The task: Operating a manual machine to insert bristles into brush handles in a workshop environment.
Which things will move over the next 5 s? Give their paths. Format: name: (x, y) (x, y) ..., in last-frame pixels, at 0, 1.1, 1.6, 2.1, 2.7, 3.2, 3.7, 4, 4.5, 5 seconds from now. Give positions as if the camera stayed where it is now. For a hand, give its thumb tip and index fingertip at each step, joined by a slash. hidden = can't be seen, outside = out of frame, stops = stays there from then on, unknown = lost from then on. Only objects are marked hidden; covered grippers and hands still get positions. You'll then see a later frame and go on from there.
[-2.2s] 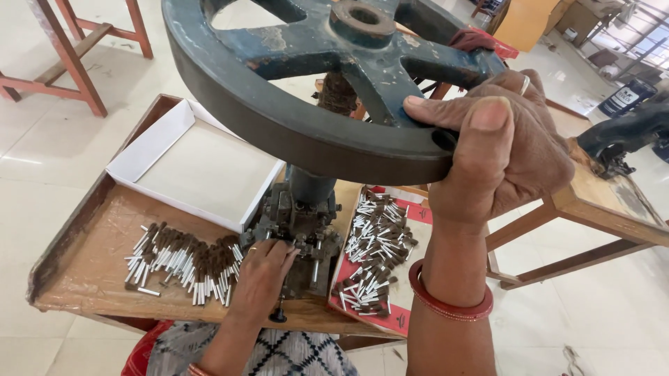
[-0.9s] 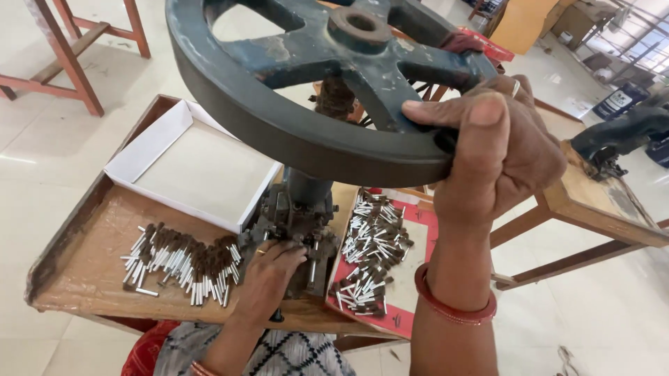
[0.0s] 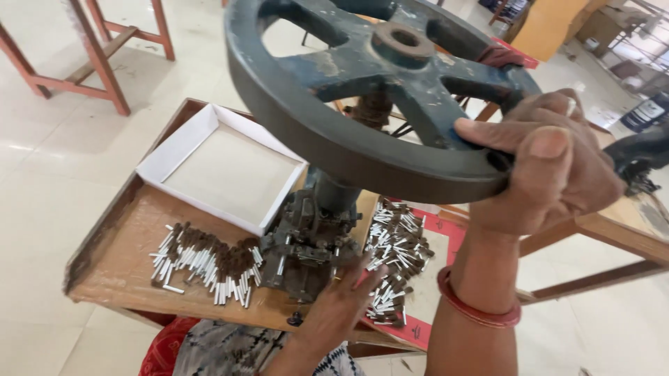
blue metal press flywheel: (395, 63) (400, 59) (394, 51) (396, 57) (385, 59) (403, 58) (409, 58) (414, 51) (388, 58) (393, 61)
silver ferrule with brown bristles: hidden (307, 250) (315, 252) (326, 249) hidden hidden hidden hidden hidden hidden
silver ferrule with brown bristles: hidden hidden hidden hidden (162, 235) (309, 247) (315, 254) (318, 251) (312, 253) hidden
left hand: (349, 289)/(367, 261) (307, 256)/(301, 252) (311, 277)/(307, 251) (308, 261)/(326, 251) (156, 235)/(156, 237) (308, 251)/(300, 247) (320, 261)/(304, 247) (321, 284)/(311, 250) (307, 263)/(310, 249) (170, 238)/(166, 238)
right hand: (556, 133)/(492, 126) (565, 141)/(495, 130) (547, 110)/(470, 127) (554, 130)/(482, 147) (542, 121)/(477, 125) (569, 125)/(491, 124) (560, 126)/(484, 126) (571, 119)/(488, 125) (490, 134)/(436, 139) (493, 152)/(472, 131)

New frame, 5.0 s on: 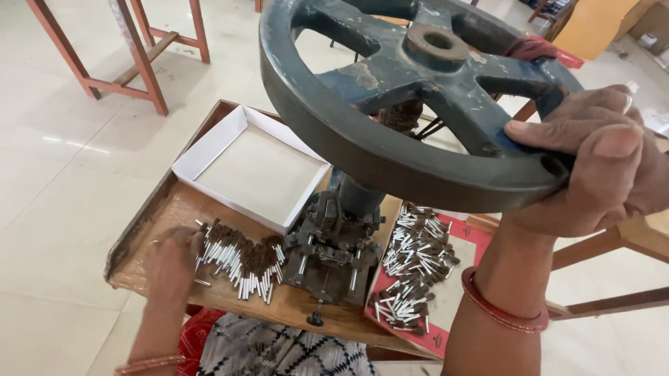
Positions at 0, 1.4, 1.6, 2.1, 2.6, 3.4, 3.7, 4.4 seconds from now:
blue metal press flywheel: (429, 66) (451, 66) (454, 60) (451, 61) (447, 78) (418, 52) (426, 62) (464, 63)
silver ferrule with brown bristles: (201, 234) (336, 256) (339, 254) (341, 255) hidden hidden hidden hidden
silver ferrule with brown bristles: hidden hidden hidden hidden hidden (184, 250) (193, 247) (340, 256)
left hand: (200, 234)/(197, 234) (338, 277)/(326, 240) (339, 280)/(333, 246) (329, 273)/(333, 243) (336, 276)/(334, 266) (182, 252)/(175, 255) (197, 253)/(190, 246) (342, 284)/(333, 248)
right hand: (532, 158)/(508, 136) (614, 128)/(528, 125) (618, 125)/(530, 125) (621, 129)/(530, 129) (335, 104)/(357, 151) (593, 118)/(521, 111) (597, 128)/(535, 117) (616, 131)/(535, 123)

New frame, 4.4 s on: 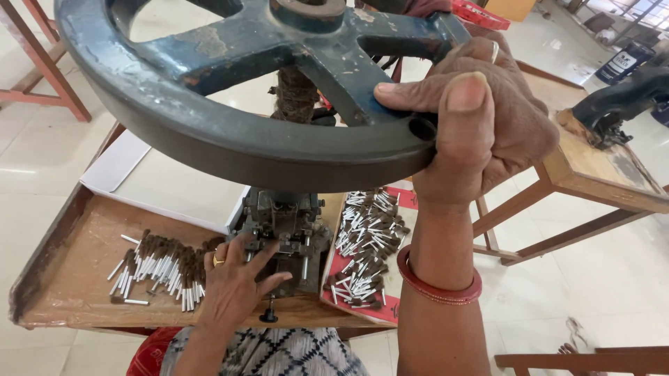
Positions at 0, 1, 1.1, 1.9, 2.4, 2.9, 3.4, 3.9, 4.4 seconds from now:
blue metal press flywheel: (307, 24) (289, 26) (297, 33) (281, 17) (317, 25) (320, 47) (279, 22) (295, 39) (306, 23)
silver ferrule with brown bristles: (282, 252) (340, 257) hidden hidden hidden hidden hidden hidden hidden
silver ferrule with brown bristles: hidden hidden hidden (213, 259) (284, 251) hidden hidden hidden hidden
silver ferrule with brown bristles: hidden hidden hidden hidden hidden hidden hidden (109, 274) (255, 255)
left hand: (288, 280)/(275, 244) (330, 270)/(345, 259) (336, 285)/(329, 275) (210, 268)/(209, 259) (295, 267)/(270, 237) (289, 274)/(280, 250) (320, 269)/(332, 260) (105, 280)/(98, 276) (254, 264)/(251, 260)
right hand: (470, 86)/(408, 87) (488, 96)/(428, 103) (477, 83)/(412, 98) (452, 94)/(399, 93) (456, 100)/(400, 99) (253, 96)/(279, 139) (480, 72)/(412, 87) (410, 153)/(398, 101) (468, 87)/(403, 101)

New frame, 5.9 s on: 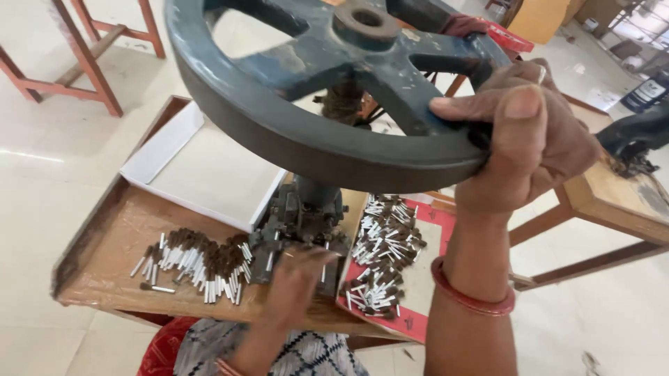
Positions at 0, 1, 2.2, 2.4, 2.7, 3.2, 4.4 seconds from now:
blue metal press flywheel: (361, 44) (382, 55) (379, 39) (368, 47) (353, 44) (370, 56) (372, 58)
silver ferrule with brown bristles: hidden (295, 254) (315, 246) hidden hidden hidden hidden
silver ferrule with brown bristles: hidden hidden hidden hidden (151, 262) (277, 259) hidden
left hand: (320, 259)/(333, 252) (293, 263)/(289, 257) (301, 260)/(317, 247) (354, 280)/(359, 260) (153, 266)/(148, 267) (273, 270)/(272, 262) (315, 275)/(306, 261)
right hand: (534, 105)/(459, 112) (539, 119)/(469, 119) (534, 109)/(459, 127) (531, 111)/(458, 119) (516, 115)/(452, 125) (525, 127)/(462, 125) (242, 73)/(286, 125)

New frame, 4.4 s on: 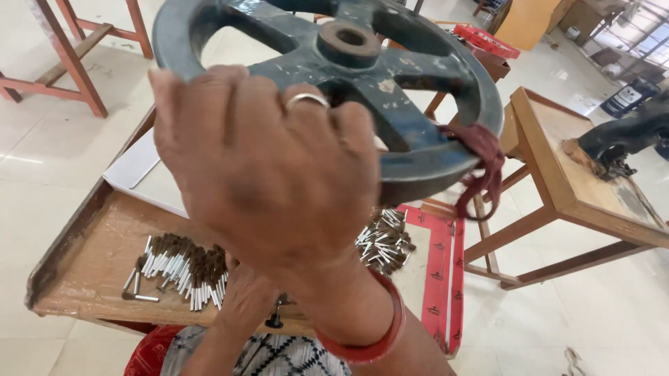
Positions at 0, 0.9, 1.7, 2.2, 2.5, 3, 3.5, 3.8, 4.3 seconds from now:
blue metal press flywheel: (345, 63) (351, 48) (358, 60) (369, 65) (349, 49) (324, 54) (353, 56) (370, 48) (379, 46)
silver ferrule with brown bristles: hidden (129, 270) (292, 261) (293, 256) (294, 253) hidden hidden hidden hidden
silver ferrule with brown bristles: hidden hidden hidden hidden hidden hidden (223, 251) (289, 249) (294, 253)
left hand: (297, 279)/(288, 265) (125, 280)/(118, 279) (303, 281)/(279, 248) (296, 278)/(289, 253) (291, 264)/(293, 252) (147, 244)/(139, 237) (216, 259)/(217, 250) (287, 254)/(281, 250) (296, 283)/(288, 249)
right hand: (203, 78)/(256, 132) (494, 122)/(433, 120) (493, 130)/(439, 125) (269, 102)/(305, 139) (468, 142)/(417, 132) (401, 183)/(408, 147) (503, 144)/(445, 134) (496, 119)/(433, 127) (501, 125)/(432, 127)

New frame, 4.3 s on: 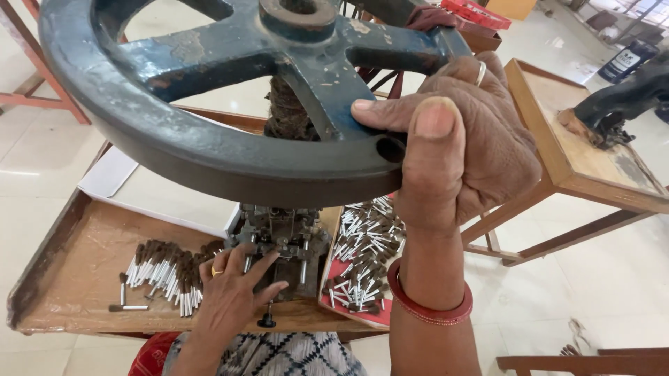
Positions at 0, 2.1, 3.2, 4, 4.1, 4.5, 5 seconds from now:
blue metal press flywheel: (297, 34) hidden (290, 46) (263, 42) (286, 44) (311, 42) (295, 38)
silver ferrule with brown bristles: hidden (129, 283) (283, 262) hidden hidden hidden hidden
silver ferrule with brown bristles: hidden hidden hidden hidden hidden (129, 277) (105, 280)
left hand: (285, 288)/(275, 254) (121, 290)/(117, 288) (286, 294)/(275, 259) (314, 279)/(314, 264) (273, 275)/(266, 279) (125, 286)/(118, 284) (97, 289)/(92, 283)

